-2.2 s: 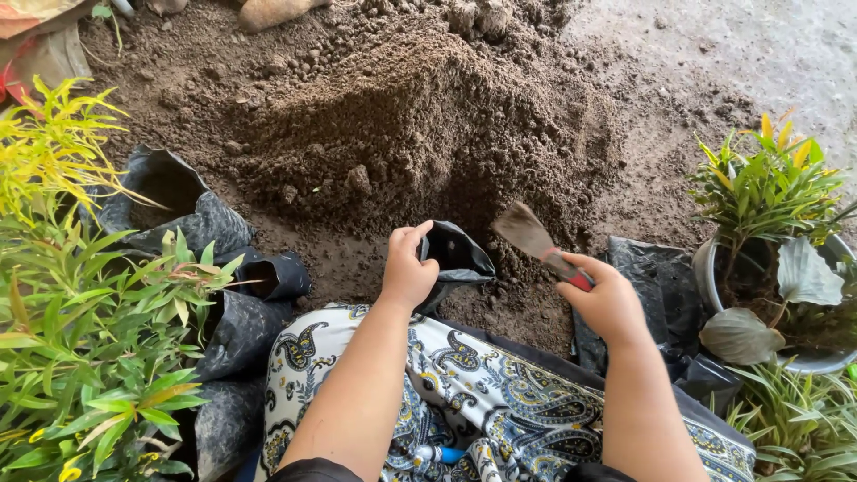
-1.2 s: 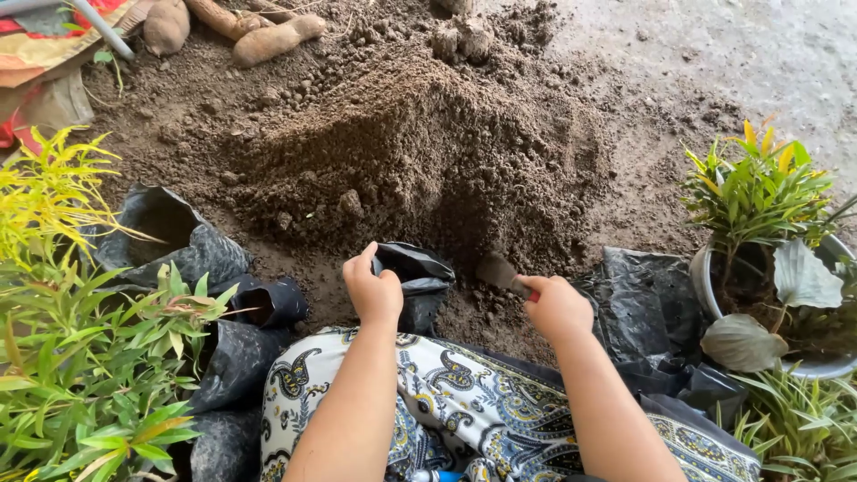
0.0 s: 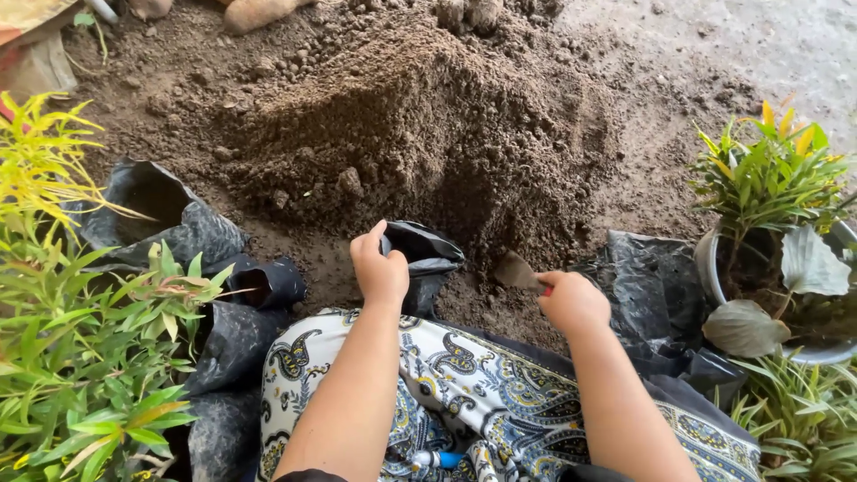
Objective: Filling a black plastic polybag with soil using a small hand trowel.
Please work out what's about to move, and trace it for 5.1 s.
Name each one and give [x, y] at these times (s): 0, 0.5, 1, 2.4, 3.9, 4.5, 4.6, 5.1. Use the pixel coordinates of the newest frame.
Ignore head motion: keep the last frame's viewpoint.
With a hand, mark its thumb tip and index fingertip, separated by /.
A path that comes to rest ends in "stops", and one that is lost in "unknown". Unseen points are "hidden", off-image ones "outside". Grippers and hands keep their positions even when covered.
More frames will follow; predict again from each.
small hand trowel with red and grey handle: [522, 276] [531, 258] [519, 247] [553, 254] [486, 215] [556, 242] [575, 261] [543, 266]
small black plastic polybag: [423, 262] [423, 261] [421, 264] [438, 264] [446, 260] [451, 272] stops
left hand: [389, 258]/[383, 222] [390, 258]/[386, 222] [388, 257]/[383, 220] [417, 268]/[416, 225] [422, 268]/[429, 232] stops
right hand: [544, 301]/[538, 280] [556, 289]/[546, 267] [541, 279]/[535, 256] [548, 284]/[563, 268] [482, 271]/[495, 259] [565, 272]/[575, 257] [588, 286]/[597, 272] [539, 287]/[554, 275]

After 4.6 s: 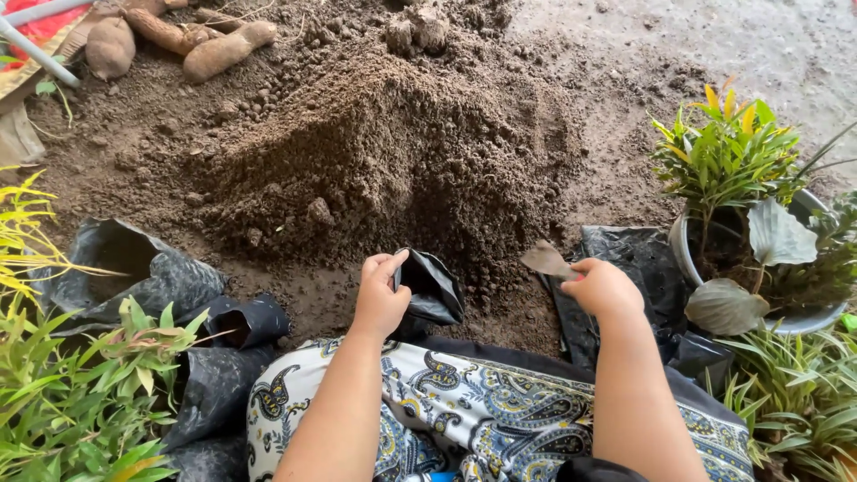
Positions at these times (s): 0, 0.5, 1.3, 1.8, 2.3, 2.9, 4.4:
small hand trowel with red and grey handle: [552, 264] [524, 271] [516, 272] [527, 274] [527, 267] [480, 266] [521, 284]
right hand: [567, 287]/[575, 272] [522, 293]/[536, 279] [516, 268]/[531, 263] [532, 299]/[546, 289] [524, 295]/[536, 280] [519, 310]/[517, 277] [523, 312]/[533, 291]

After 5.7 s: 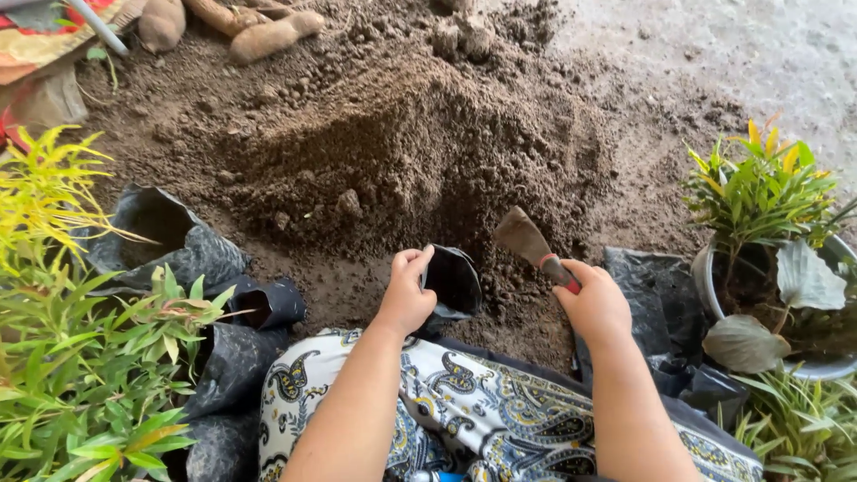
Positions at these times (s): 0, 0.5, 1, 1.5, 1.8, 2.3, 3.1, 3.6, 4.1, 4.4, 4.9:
small hand trowel with red and grey handle: [534, 248] [524, 281] [511, 277] [544, 273] [536, 302] [556, 281] [542, 274] [536, 257] [508, 245] [590, 250] [547, 280]
left hand: [425, 294]/[432, 248] [407, 289]/[402, 248] [407, 287]/[403, 249] [408, 288]/[405, 251] [407, 287]/[404, 250] [420, 287]/[425, 250] [431, 296]/[417, 285] [434, 285]/[425, 270] stops
right hand: [555, 293]/[560, 268] [553, 311]/[549, 290] [535, 306]/[527, 278] [566, 308]/[564, 280] [564, 322]/[553, 298] [574, 313]/[578, 290] [540, 303]/[552, 289] [549, 299]/[557, 276] [544, 288]/[538, 261] [593, 289]/[606, 275] [556, 309]/[564, 292]

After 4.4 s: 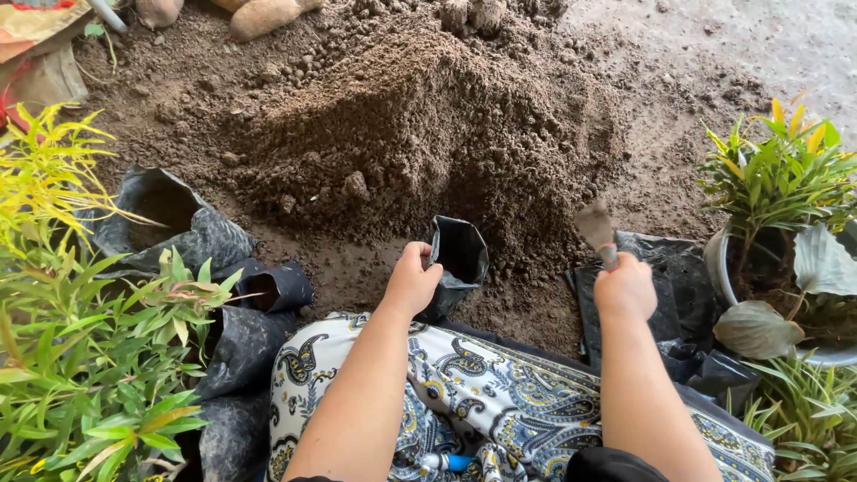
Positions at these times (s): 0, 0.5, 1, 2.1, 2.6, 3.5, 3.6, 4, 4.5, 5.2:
small hand trowel with red and grey handle: [600, 236] [554, 265] [544, 269] [516, 224] [492, 221] [547, 228] [560, 232] [545, 263] [540, 260] [555, 235]
left hand: [443, 265]/[432, 251] [443, 264]/[433, 251] [442, 265]/[432, 253] [444, 266]/[434, 253] [444, 262]/[439, 269] [428, 249]/[424, 257] stops
right hand: [602, 275]/[615, 261] [563, 295]/[572, 278] [545, 297]/[554, 280] [512, 274]/[527, 265] [494, 272]/[502, 267] [557, 254]/[558, 235] [577, 259]/[587, 244] [547, 290]/[562, 282] [536, 283]/[544, 279] [564, 270]/[572, 255]

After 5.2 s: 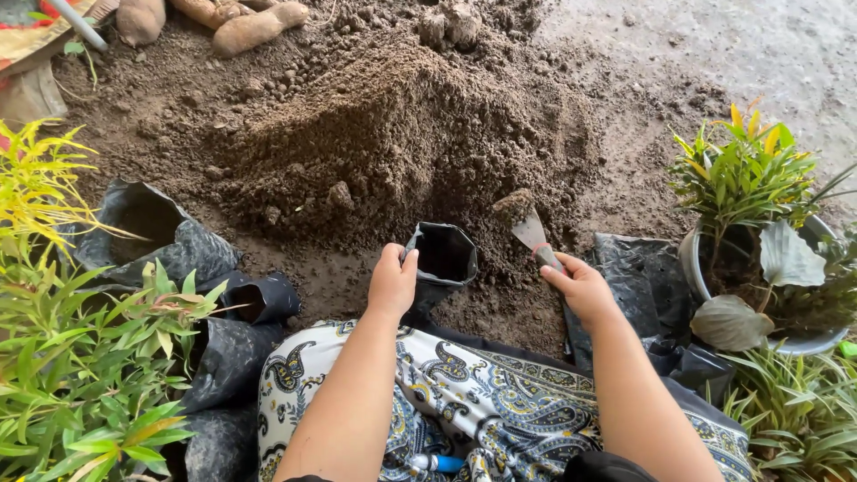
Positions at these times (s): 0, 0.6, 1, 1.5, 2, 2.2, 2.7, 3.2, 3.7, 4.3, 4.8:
small hand trowel with red and grey handle: [534, 236] [536, 240] [522, 275] [519, 271] [509, 267] [515, 264] [526, 239] [514, 224] [545, 229] [567, 242] [564, 244]
right hand: [544, 270]/[551, 255] [552, 281]/[558, 264] [534, 292]/[543, 287] [531, 292]/[540, 288] [508, 285]/[518, 283] [516, 284]/[527, 279] [535, 270]/[544, 255] [535, 265]/[538, 239] [551, 267]/[560, 253] [569, 269]/[583, 259] [566, 270]/[579, 262]

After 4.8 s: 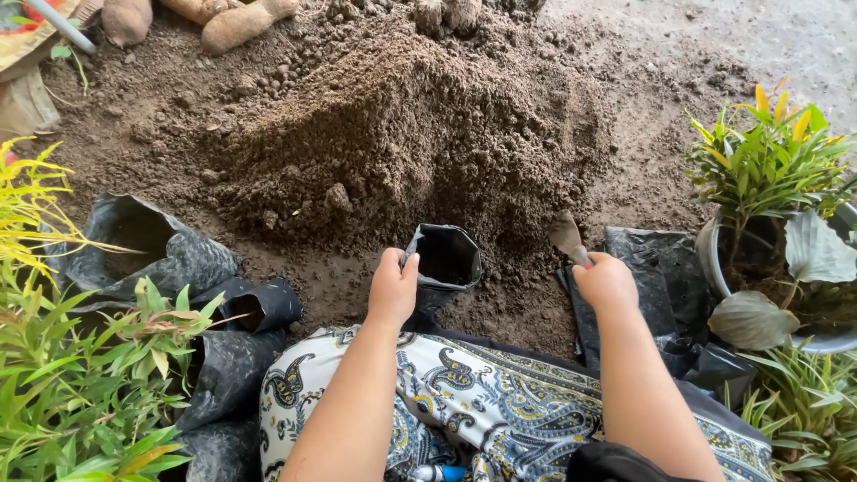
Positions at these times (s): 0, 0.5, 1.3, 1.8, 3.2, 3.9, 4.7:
small hand trowel with red and grey handle: [572, 242] [532, 264] [531, 246] [492, 249] [508, 265] [497, 253] [543, 237]
right hand: [574, 270]/[588, 261] [536, 289]/[546, 275] [540, 279]/[549, 262] [532, 282]/[520, 251] [512, 288]/[520, 276] [530, 291]/[525, 262] [549, 273]/[559, 255]

